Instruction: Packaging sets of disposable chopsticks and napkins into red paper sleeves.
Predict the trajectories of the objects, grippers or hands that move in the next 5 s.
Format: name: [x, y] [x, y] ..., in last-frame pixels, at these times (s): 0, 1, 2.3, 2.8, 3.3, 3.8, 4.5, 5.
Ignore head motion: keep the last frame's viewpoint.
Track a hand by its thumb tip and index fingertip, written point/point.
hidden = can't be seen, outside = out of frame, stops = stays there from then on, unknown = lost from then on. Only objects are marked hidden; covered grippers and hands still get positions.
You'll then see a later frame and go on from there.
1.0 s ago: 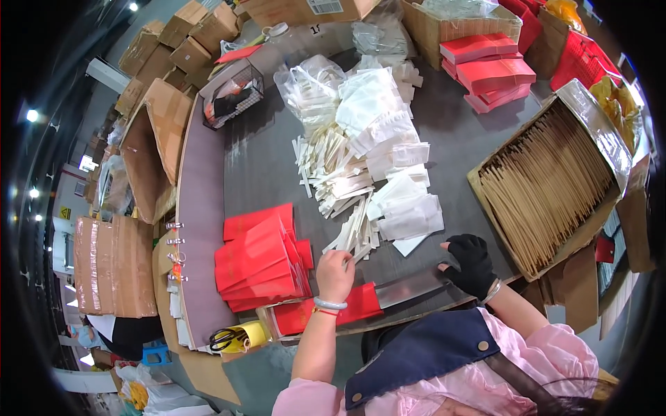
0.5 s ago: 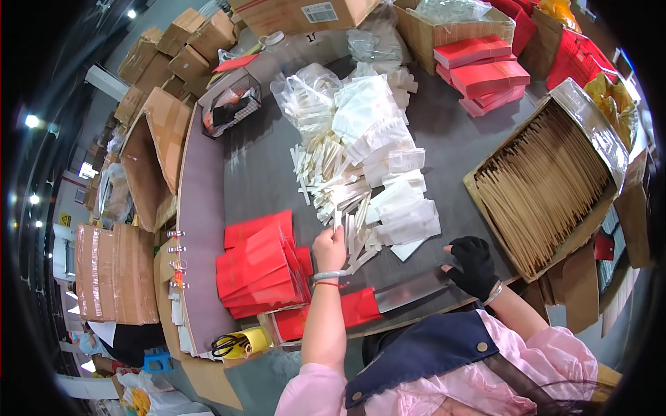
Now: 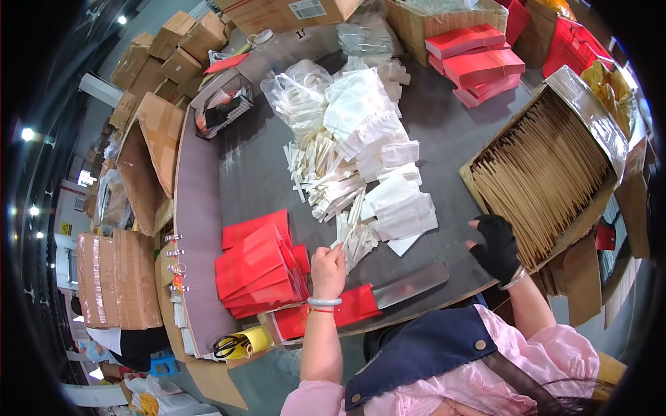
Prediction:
metal guide scoop: [410, 285] [410, 285] [410, 285] [412, 280] [430, 274] [423, 286] [417, 283] [417, 283]
red paper sleeve: [341, 308] [341, 308] [325, 314] [330, 312] [252, 203] stops
red paper sleeve: hidden hidden hidden hidden [309, 318] [324, 314] stops
white folded napkin: hidden [395, 227] [401, 293] hidden hidden hidden hidden hidden
white wrapped toothpick: [341, 240] [377, 240] hidden hidden hidden hidden hidden hidden
left hand: [342, 253]/[340, 244] [387, 239]/[376, 231] [394, 312]/[384, 283] [392, 303]/[398, 283] [356, 293]/[333, 274] [380, 297]/[348, 278] [353, 264]/[346, 261] [380, 235]/[376, 234]
right hand: [472, 245]/[475, 225] [537, 203]/[539, 195] [438, 281]/[430, 276] [411, 289]/[409, 268] [430, 293]/[429, 263] [426, 304]/[420, 274] [433, 269]/[431, 241] [542, 205]/[545, 196]

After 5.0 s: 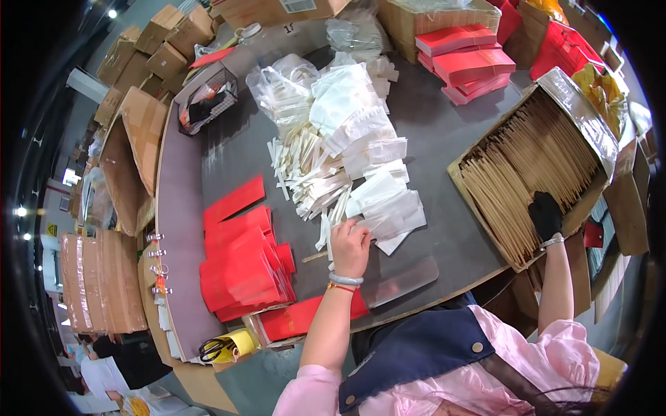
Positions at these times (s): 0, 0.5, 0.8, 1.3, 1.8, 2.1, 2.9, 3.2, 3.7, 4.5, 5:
metal guide scoop: [402, 283] [402, 283] [402, 283] [402, 283] [402, 283] [404, 275] [403, 284] [385, 288] [421, 269] stops
red paper sleeve: [310, 315] [310, 315] [310, 315] [315, 314] [323, 308] [304, 310] [237, 260] stops
pair of wooden chopsticks: hidden hidden [445, 230] [397, 284] hidden hidden hidden hidden hidden hidden hidden
white folded napkin: [383, 220] [401, 281] [396, 283] [387, 286] hidden hidden hidden hidden hidden hidden hidden
white folded napkin: hidden hidden hidden hidden hidden hidden hidden hidden hidden [394, 207] [396, 282]
white wrapped toothpick: [362, 229] [400, 282] [396, 284] hidden hidden hidden hidden hidden hidden hidden hidden
white wrapped toothpick: hidden hidden hidden hidden hidden hidden hidden hidden [351, 247] [385, 213] [396, 281]
left hand: [368, 232]/[364, 232] [388, 292]/[384, 291] [384, 292]/[382, 288] [375, 312]/[364, 285] [379, 298]/[376, 271] [358, 303]/[363, 295] [368, 298]/[333, 279] [352, 276]/[332, 259] [350, 250]/[346, 250] [388, 220]/[383, 218] [379, 291]/[377, 290]
right hand: [532, 204]/[534, 195] [545, 198]/[548, 190] [478, 236]/[474, 227] [427, 281]/[425, 273] [385, 302]/[379, 274] [410, 292]/[403, 265] [412, 304]/[406, 273] [396, 292]/[387, 261] [535, 201]/[541, 193] [531, 204]/[533, 198] [524, 198]/[525, 191]

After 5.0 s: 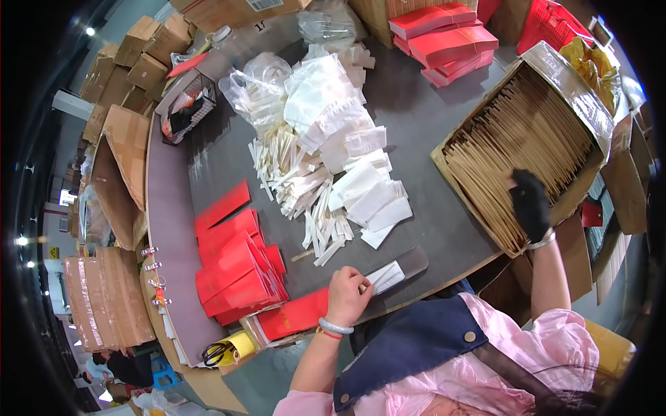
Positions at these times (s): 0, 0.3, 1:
pair of wooden chopsticks: [499, 179] [396, 266] hidden
left hand: [368, 287]/[366, 286] [368, 297]/[360, 284] [371, 286]/[365, 266]
right hand: [511, 182]/[512, 174] [426, 264]/[419, 253] [381, 289]/[376, 263]

